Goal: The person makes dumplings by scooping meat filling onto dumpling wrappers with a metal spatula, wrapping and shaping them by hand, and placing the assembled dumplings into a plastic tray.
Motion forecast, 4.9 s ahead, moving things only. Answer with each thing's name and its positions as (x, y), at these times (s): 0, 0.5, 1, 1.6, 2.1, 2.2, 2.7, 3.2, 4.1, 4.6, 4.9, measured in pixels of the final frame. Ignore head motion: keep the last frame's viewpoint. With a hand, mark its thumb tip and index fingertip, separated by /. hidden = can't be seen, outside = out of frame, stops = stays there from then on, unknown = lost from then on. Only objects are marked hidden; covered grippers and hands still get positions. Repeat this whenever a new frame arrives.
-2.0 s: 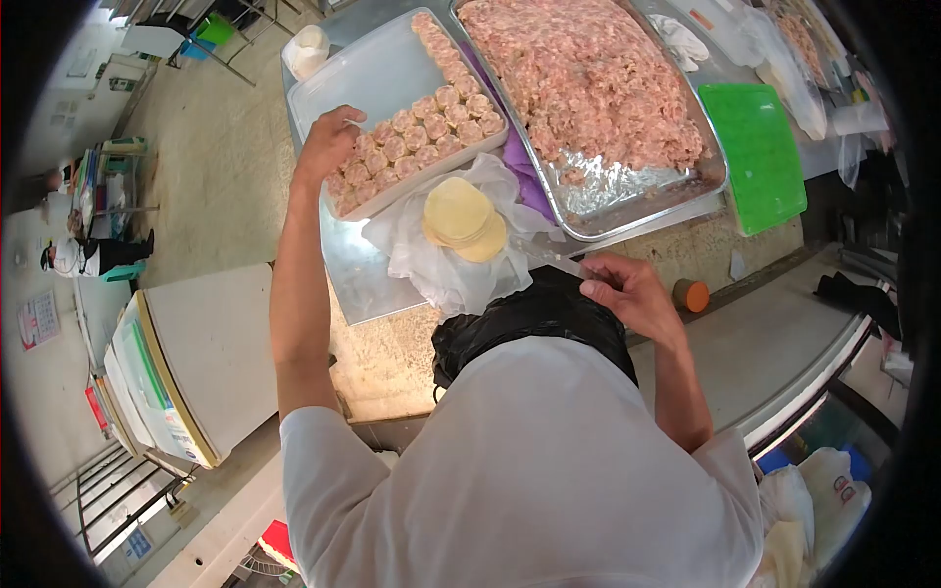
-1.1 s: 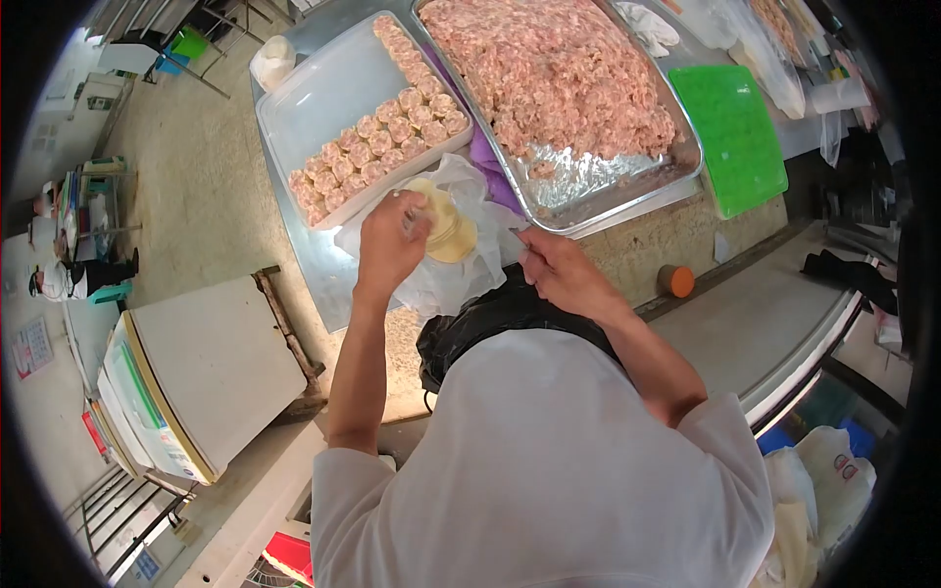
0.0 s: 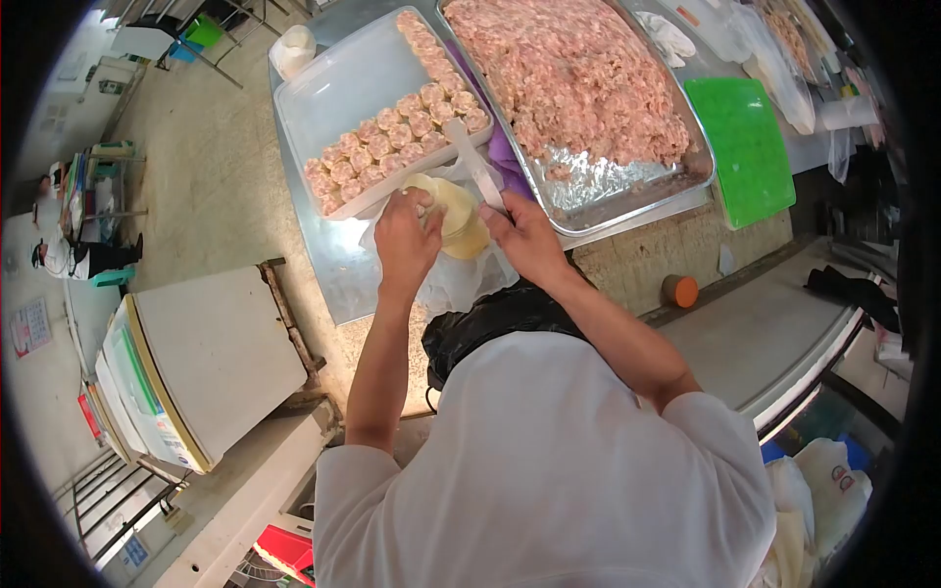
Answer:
metal spatula: (479, 171) (462, 190) (435, 176) (461, 168) (463, 159) (460, 159) (574, 147) (575, 163) (606, 194) (603, 189) (616, 195)
yellow wrapper made into a dumpling: (437, 201) (434, 205) (431, 208) (432, 211) (452, 216) (451, 216) (409, 232) (443, 226) (472, 229) (475, 222) (479, 215)
left hand: (431, 211)/(429, 198) (421, 203)/(411, 194) (415, 204)/(426, 206) (411, 204)/(417, 193) (444, 215)/(446, 212) (437, 214)/(443, 213) (388, 213)/(402, 201) (425, 215)/(431, 197) (456, 225)/(458, 205) (456, 218)/(459, 199) (448, 209)/(459, 189)
right hand: (482, 212)/(483, 217) (469, 222)/(471, 221) (445, 210)/(446, 216) (460, 207)/(462, 225) (459, 193)/(462, 218) (456, 197)/(458, 221) (600, 165)/(582, 147) (604, 179)/(587, 172) (628, 196)/(628, 198) (617, 191)/(622, 191) (632, 195)/(633, 199)

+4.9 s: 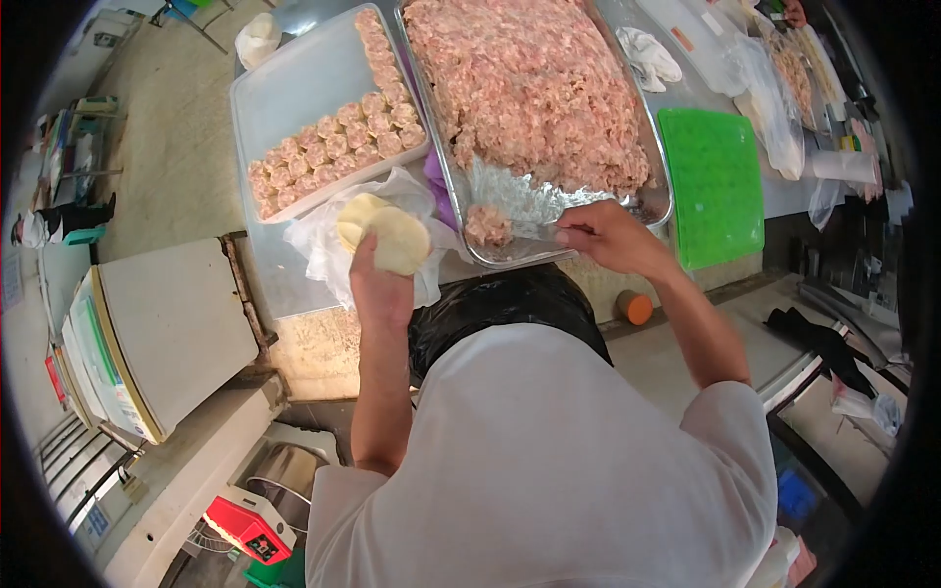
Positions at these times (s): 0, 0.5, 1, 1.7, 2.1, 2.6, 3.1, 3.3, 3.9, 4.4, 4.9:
metal spatula: (544, 232) (530, 231) (482, 222) (472, 224) (523, 224) (535, 236) (557, 216) (521, 243) (522, 242) (509, 245) (526, 242)
yellow wrapper made into a dumpling: (396, 241) (445, 191) (422, 192) (414, 199) (444, 234) (457, 270) (470, 248) (463, 251) (458, 254) (446, 256) (454, 253)
left hand: (367, 231)/(384, 209) (407, 175)/(432, 154) (371, 183)/(407, 160) (372, 181)/(397, 174) (425, 205)/(445, 199) (494, 295)/(485, 272) (509, 288)/(491, 230) (511, 278)/(493, 247) (489, 270)/(479, 255) (490, 268)/(479, 248) (501, 277)/(485, 249)
right hand: (561, 234)/(563, 237) (553, 253)/(544, 227) (512, 249)/(503, 221) (513, 248)/(496, 223) (555, 227)/(548, 214) (558, 226)/(580, 229) (572, 206)/(596, 221) (550, 233)/(571, 242) (550, 229)/(575, 228) (537, 237)/(556, 244) (555, 233)/(577, 239)

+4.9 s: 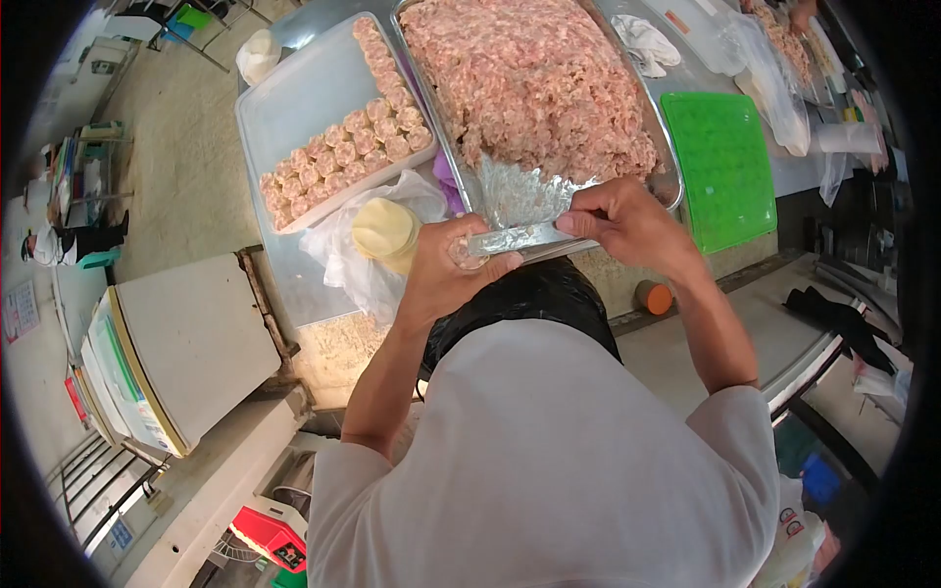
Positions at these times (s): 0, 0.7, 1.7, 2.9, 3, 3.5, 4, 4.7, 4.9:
metal spatula: (538, 234) (555, 222) (520, 244) (536, 214) (525, 217) (557, 210) (529, 256) (567, 232) (549, 221)
yellow wrapper made into a dumpling: (468, 250) (462, 256) (467, 259) (441, 236) (437, 239) (408, 206) (366, 87) stops
left hand: (515, 270)/(498, 244) (510, 264)/(496, 238) (508, 273)/(491, 258) (486, 262)/(463, 223) (477, 258)/(454, 230) (419, 232)/(419, 195) (360, 99)/(366, 74) (372, 188)/(366, 175) (397, 235)/(386, 225)
right hand: (565, 223)/(588, 228) (574, 215)/(596, 222) (543, 230)/(570, 236) (552, 205)/(575, 218) (545, 203)/(569, 219) (566, 204)/(583, 229) (545, 250)/(560, 273) (574, 260)/(576, 239) (571, 250)/(566, 227)

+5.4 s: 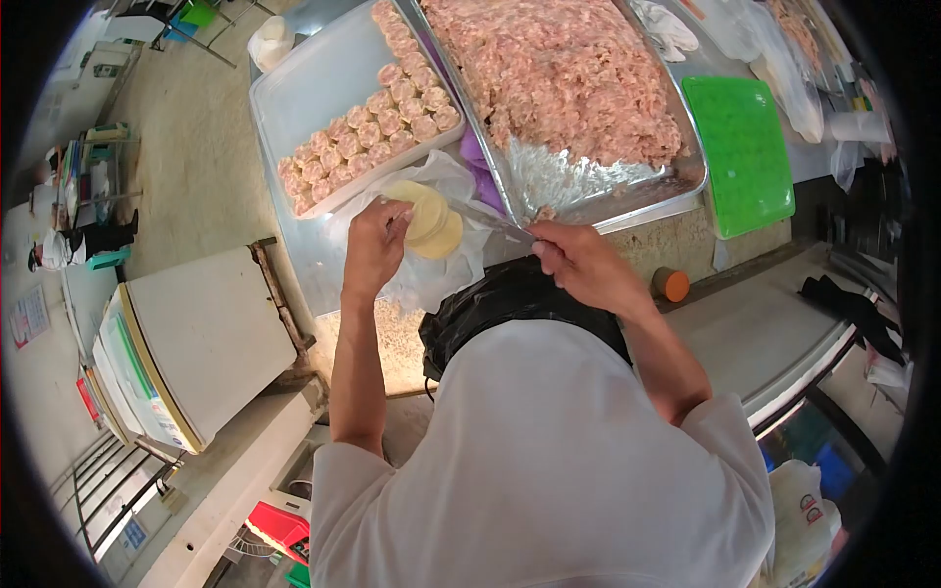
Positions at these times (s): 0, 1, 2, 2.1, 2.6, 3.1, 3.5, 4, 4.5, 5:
metal spatula: (512, 229) (442, 180) (528, 142) (525, 139) (541, 178) (537, 196) (552, 152) (543, 191) (524, 204) (542, 194)
yellow wrapper made into a dumpling: (412, 209) (333, 201) (415, 216) (419, 211) (475, 156) (468, 165) (420, 178) (446, 189) (453, 181) (460, 190)
left hand: (409, 217)/(409, 207) (309, 206)/(319, 186) (392, 208)/(404, 181) (397, 202)/(411, 179) (443, 150)/(475, 125) (433, 156)/(469, 137) (387, 172)/(421, 143) (400, 181)/(426, 158) (417, 165)/(439, 160) (414, 177)/(440, 156)
right hand: (545, 253)/(531, 243) (448, 214)/(458, 213) (555, 164)/(539, 149) (553, 160)/(537, 145) (577, 213)/(561, 183) (579, 221)/(561, 193) (583, 178)/(569, 160) (572, 212)/(556, 203) (560, 226)/(540, 194) (578, 208)/(565, 188)

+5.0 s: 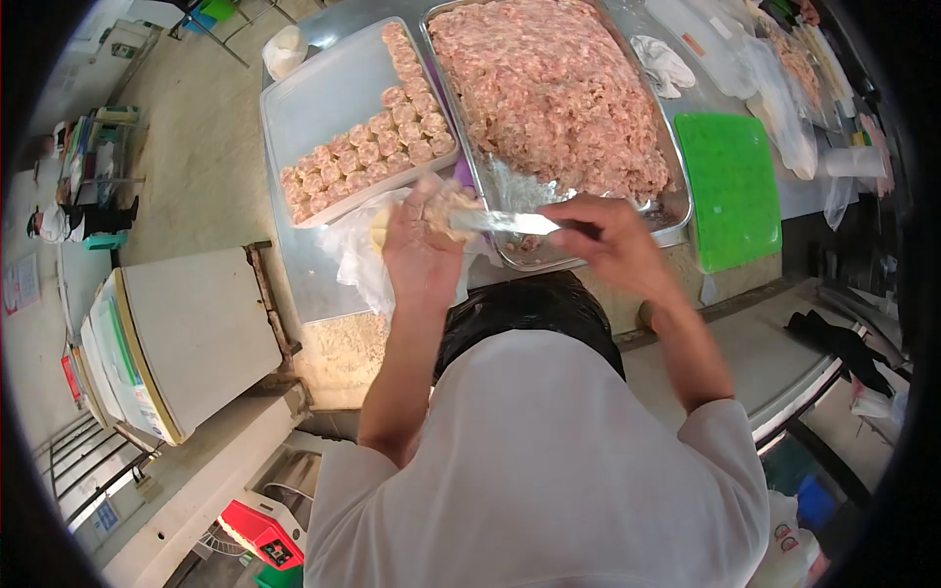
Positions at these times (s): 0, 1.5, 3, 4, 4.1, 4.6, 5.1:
metal spatula: (522, 223) (548, 255) (510, 250) (549, 243) (532, 252) (559, 257) (608, 205)
yellow wrapper made into a dumpling: (448, 215) (476, 268) (461, 264) (357, 117) (361, 101) (372, 107) (371, 108)
left hand: (406, 199)/(431, 181) (522, 284)/(502, 270) (504, 276)/(486, 262) (364, 136)/(363, 98) (360, 117)/(365, 86) (366, 116)/(372, 91) (420, 228)/(420, 220)
right hand: (555, 238)/(544, 220) (573, 247)/(585, 249) (539, 236)/(557, 240) (562, 234)/(581, 257) (553, 244)/(572, 266) (574, 261)/(580, 271) (635, 231)/(626, 211)

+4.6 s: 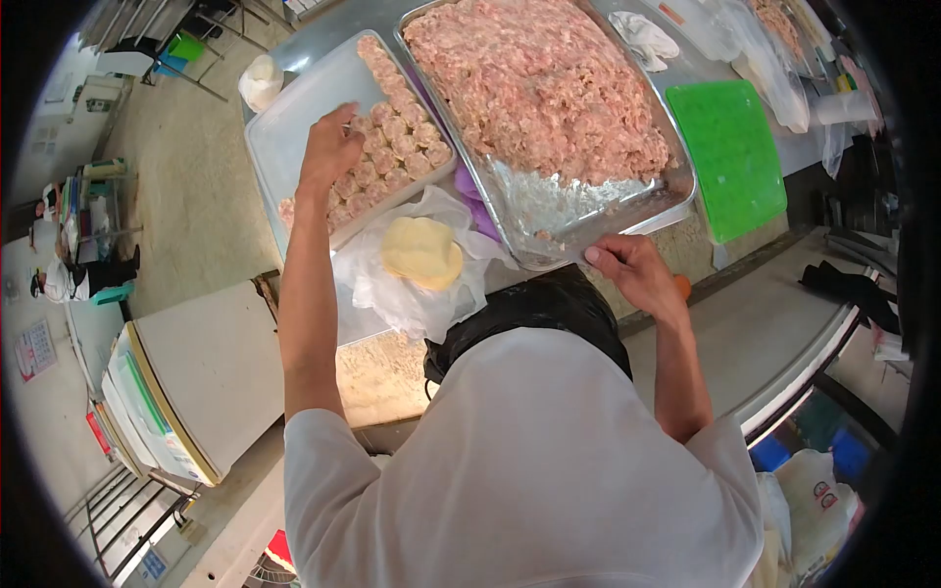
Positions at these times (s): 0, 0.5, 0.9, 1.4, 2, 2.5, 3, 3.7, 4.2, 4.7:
metal spatula: (573, 253) (615, 192) (499, 201) (389, 218) (431, 192) (423, 232) (392, 224) (427, 219) (542, 203) (614, 172)
round yellow dumpling wrapper: (418, 247) (418, 247) (440, 236) (398, 250) (396, 264) (401, 265) (393, 271) (408, 260) (368, 266) (447, 266)
left hand: (355, 136)/(357, 110) (430, 244)/(428, 235) (444, 240)/(433, 230) (393, 252)/(407, 248) (362, 257)/(354, 246) (397, 262)/(400, 247) (380, 272)/(385, 254) (394, 259)/(398, 255) (356, 257)/(367, 246) (426, 254)/(435, 232)
right hand: (590, 255)/(596, 264) (645, 215)/(634, 196) (532, 224)/(521, 220) (414, 255)/(414, 254) (434, 232)/(432, 236) (426, 259)/(430, 262) (400, 262)/(403, 263) (428, 249)/(436, 263) (564, 230)/(542, 209) (642, 193)/(619, 178)

